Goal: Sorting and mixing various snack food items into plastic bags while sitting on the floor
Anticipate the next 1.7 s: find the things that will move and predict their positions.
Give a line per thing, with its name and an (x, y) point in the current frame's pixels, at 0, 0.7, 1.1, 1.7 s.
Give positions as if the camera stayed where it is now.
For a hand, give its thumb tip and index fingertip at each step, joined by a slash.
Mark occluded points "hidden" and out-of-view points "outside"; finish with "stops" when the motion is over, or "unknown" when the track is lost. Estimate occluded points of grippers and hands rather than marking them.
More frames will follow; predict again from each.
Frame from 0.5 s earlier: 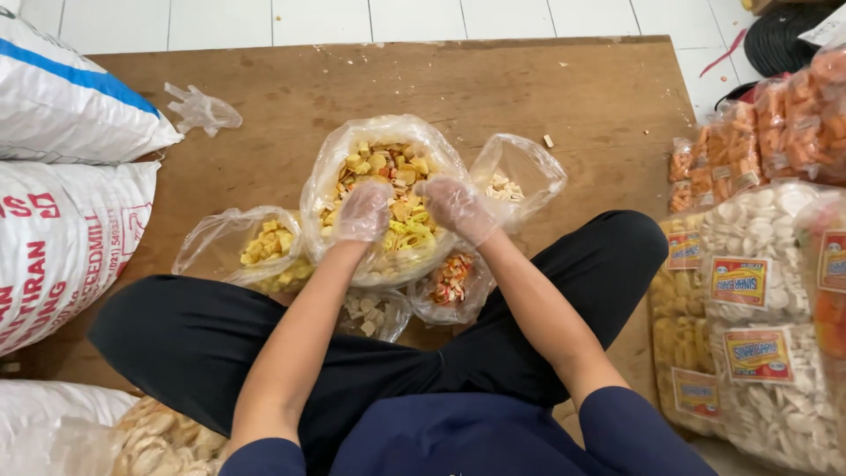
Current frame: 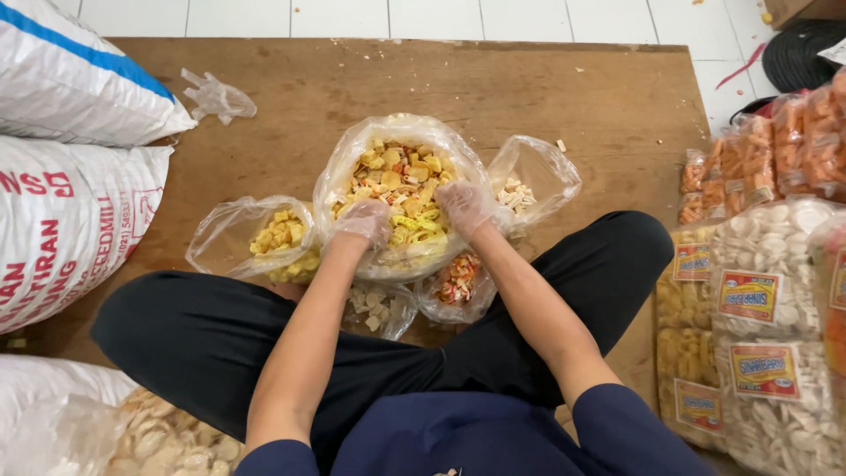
left hand: (384, 239)/(383, 234) (384, 247)/(379, 241) (393, 241)/(391, 233) (330, 234)/(330, 231)
right hand: (464, 183)/(467, 187) (449, 188)/(454, 193) (447, 189)/(447, 184) (357, 200)/(364, 183)

